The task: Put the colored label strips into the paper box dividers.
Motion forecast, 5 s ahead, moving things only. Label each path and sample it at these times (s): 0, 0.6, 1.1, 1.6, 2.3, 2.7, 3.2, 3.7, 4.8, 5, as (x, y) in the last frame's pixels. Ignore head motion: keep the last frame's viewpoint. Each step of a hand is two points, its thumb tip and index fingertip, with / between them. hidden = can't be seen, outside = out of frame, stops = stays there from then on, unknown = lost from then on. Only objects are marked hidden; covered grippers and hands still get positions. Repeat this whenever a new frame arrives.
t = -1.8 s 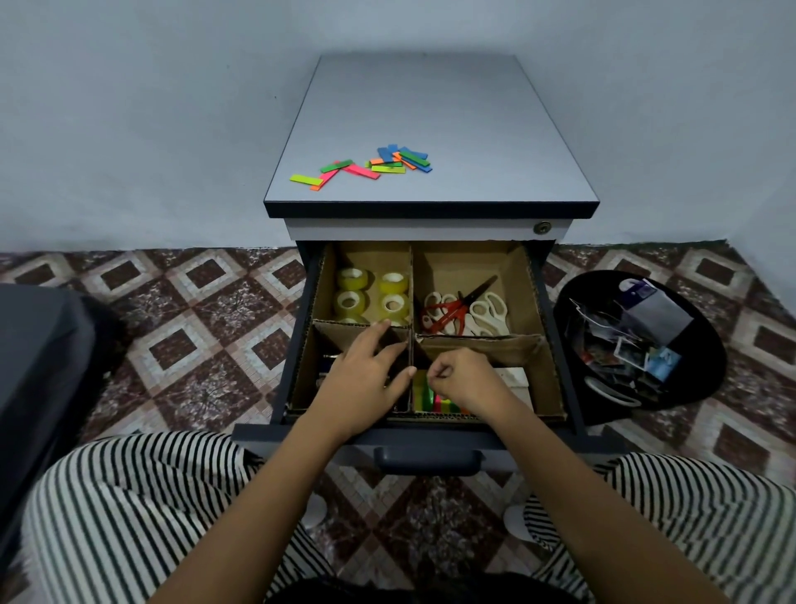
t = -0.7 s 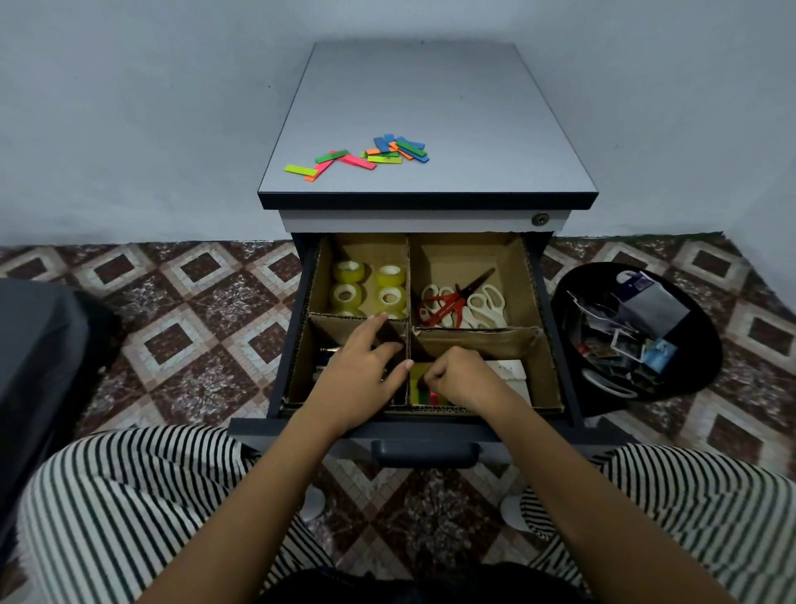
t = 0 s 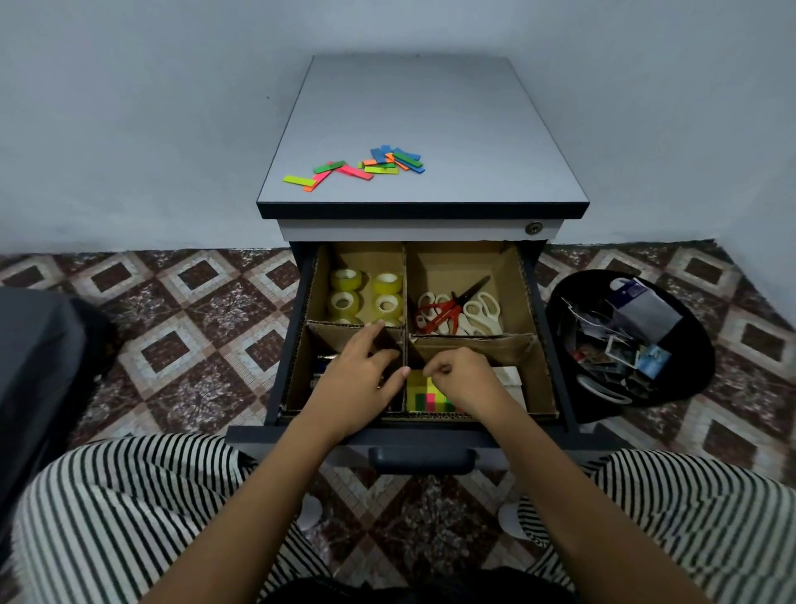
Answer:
pink label strip: (356, 173) (356, 173) (356, 173) (366, 191) (381, 183) (380, 184) (399, 174) (381, 186) (406, 293) (405, 293)
yellow label strip: (298, 181) (298, 181) (309, 185) (313, 196) hidden hidden (375, 190) (365, 189) stops
left hand: (406, 366)/(398, 344) (336, 238)/(339, 228) (310, 203)/(306, 174) (293, 225)/(295, 215) (316, 179)/(316, 178) (326, 172)/(328, 170) (368, 179)/(366, 186) (389, 194)/(394, 198) (401, 299)/(411, 297) (403, 301)/(411, 299)
right hand: (434, 368)/(420, 371) (382, 207)/(379, 206) (378, 206)/(374, 177) (378, 199)/(381, 181) (396, 181)/(391, 172) (397, 178)/(392, 178) (413, 172)/(415, 170) (397, 197)/(396, 193) (412, 299)/(410, 288) (409, 306)/(407, 293)

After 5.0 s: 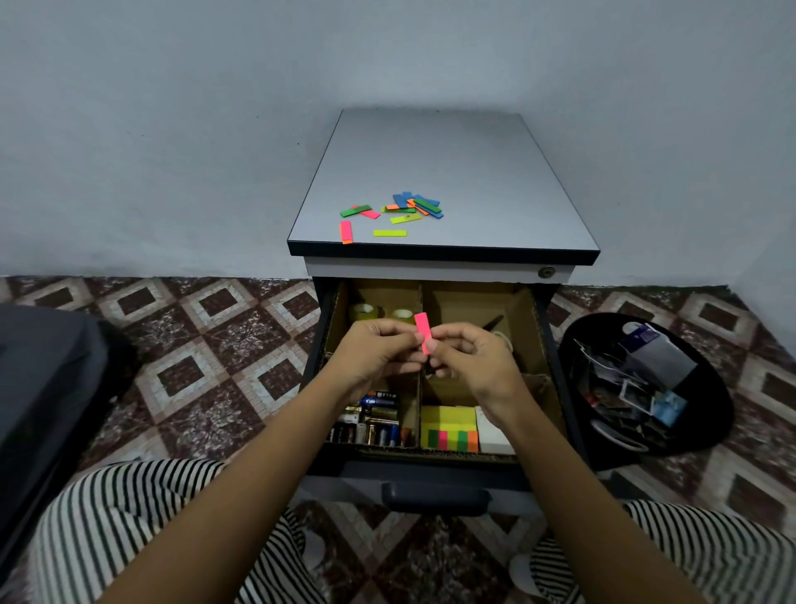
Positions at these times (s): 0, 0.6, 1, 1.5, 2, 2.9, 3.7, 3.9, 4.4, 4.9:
pink label strip: (423, 331) (425, 340) (396, 270) (364, 269) (388, 290) (451, 382) (444, 443) stops
yellow label strip: (389, 233) (389, 233) (389, 233) (386, 233) (413, 267) (456, 375) (443, 433) (446, 432) (440, 406) (438, 409)
left hand: (420, 339)/(428, 337) (416, 326)/(423, 327) (391, 282)/(394, 285) (360, 282)/(368, 286) (389, 308)/(391, 305) (451, 389)/(455, 399) (424, 382)/(414, 352) stops
right hand: (427, 344)/(425, 332) (431, 339)/(420, 339) (402, 246)/(396, 245) (397, 235)/(392, 223) (420, 269)/(415, 269) (457, 380)/(451, 383) (453, 434)/(460, 437) (452, 431)/(462, 435) (451, 405)/(445, 411) (448, 408)/(442, 416)

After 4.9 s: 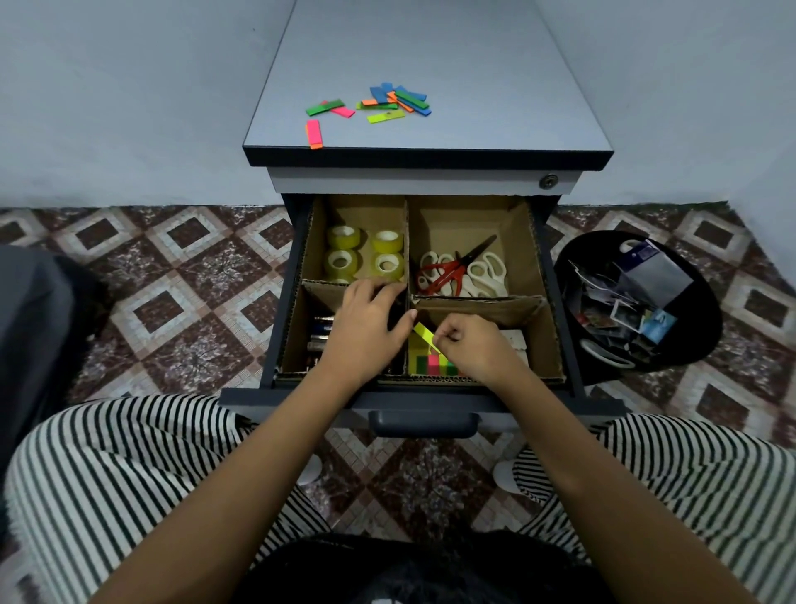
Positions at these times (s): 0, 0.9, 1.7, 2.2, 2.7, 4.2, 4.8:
yellow label strip: (427, 335) (441, 357) (447, 361) (443, 364) stops
pink label strip: (313, 133) (313, 133) (313, 133) (313, 133) (313, 133) (311, 124) (345, 156)
orange label strip: hidden hidden hidden hidden hidden (312, 133) (343, 160)
left hand: (410, 310)/(399, 279) (411, 308)/(399, 276) (411, 309)/(400, 276) (411, 309)/(400, 275) (411, 308)/(400, 275) (312, 159)/(310, 163) (337, 154)/(344, 151)
right hand: (437, 333)/(431, 342) (442, 368)/(457, 366) (453, 357)/(444, 357) (445, 361)/(447, 357) (447, 352)/(440, 356) (336, 141)/(315, 123) (344, 156)/(343, 156)

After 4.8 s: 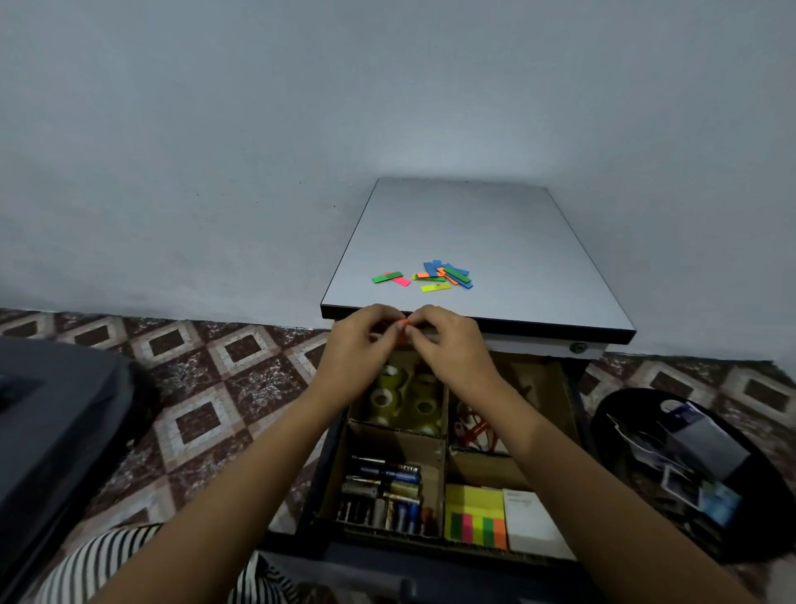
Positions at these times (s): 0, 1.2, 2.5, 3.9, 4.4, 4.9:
pink label strip: (404, 324) (487, 515) (491, 533) stops
orange label strip: (402, 326) (452, 481) (452, 484) (514, 508) (507, 528) (505, 533)
left hand: (398, 322)/(403, 320) (446, 466)/(453, 470) (445, 467)/(452, 468) (500, 482)/(503, 471) (460, 479)/(448, 425) (459, 481)/(447, 428)
right hand: (403, 324)/(401, 322) (487, 501)/(483, 508) (490, 519)/(487, 517) (507, 494)/(506, 486) (516, 516)/(509, 522) (511, 526)/(508, 526)

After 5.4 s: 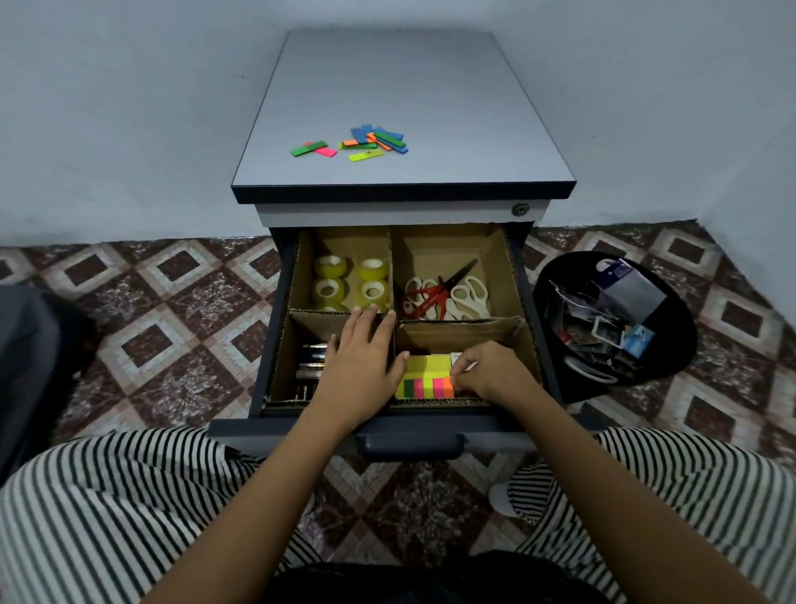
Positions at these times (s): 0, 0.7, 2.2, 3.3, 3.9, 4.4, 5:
yellow label strip: (366, 154) (366, 154) (380, 179) (407, 269) (396, 341) stops
blue label strip: (394, 146) (394, 146) (391, 170) (428, 259) (421, 361) (412, 370) (413, 374)
orange label strip: (379, 143) (379, 143) (383, 152) (387, 166) stops
green label strip: (389, 139) (389, 139) (391, 161) (399, 165) stops
left hand: (405, 348)/(391, 303) (380, 308)/(377, 279) (363, 177)/(365, 165) (393, 270)/(403, 267) (381, 336)/(385, 335) stops
right hand: (458, 379)/(450, 383) (416, 287)/(412, 294) (399, 176)/(403, 161) (446, 265)/(439, 255) (433, 355)/(425, 356) (429, 357)/(416, 362) (428, 353)/(417, 358)

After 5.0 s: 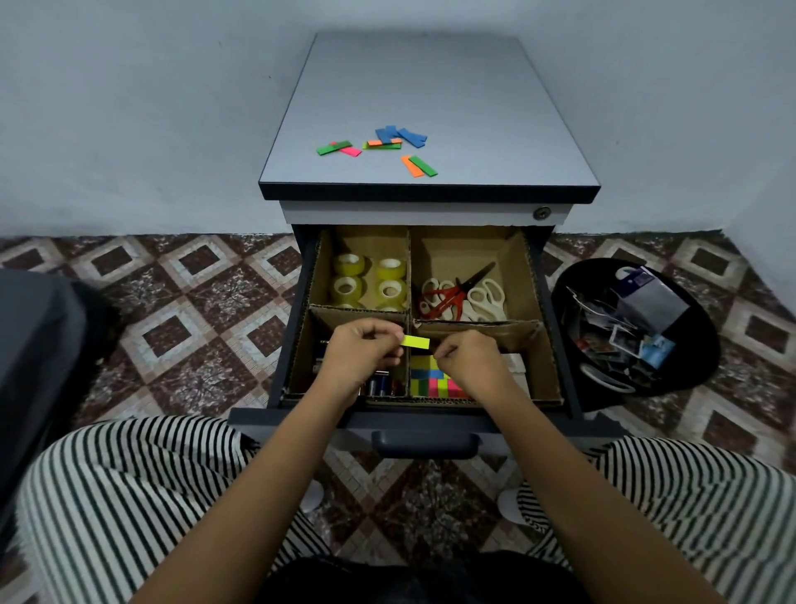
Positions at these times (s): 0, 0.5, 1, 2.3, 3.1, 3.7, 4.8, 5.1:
yellow label strip: (415, 341) (417, 343) (437, 362) (430, 373) stops
orange label strip: (412, 166) (412, 166) (412, 166) (412, 166) (412, 166) hidden (414, 338) (413, 337)
green label strip: (423, 166) (423, 166) (423, 166) (423, 166) (423, 166) (427, 171) (452, 356) (437, 361)
left hand: (401, 334)/(405, 332) (408, 335)/(411, 332) (392, 341)/(385, 309) (397, 351)/(387, 305) (387, 240)/(391, 223) (400, 216)/(406, 196) (400, 330)/(407, 333) (398, 329)/(405, 331)
right hand: (443, 354)/(432, 358) (422, 343)/(419, 341) (452, 355)/(446, 362) (442, 363)/(430, 372) (442, 200)/(437, 185) (440, 178)/(436, 167) (469, 351)/(464, 355) (448, 351)/(442, 358)

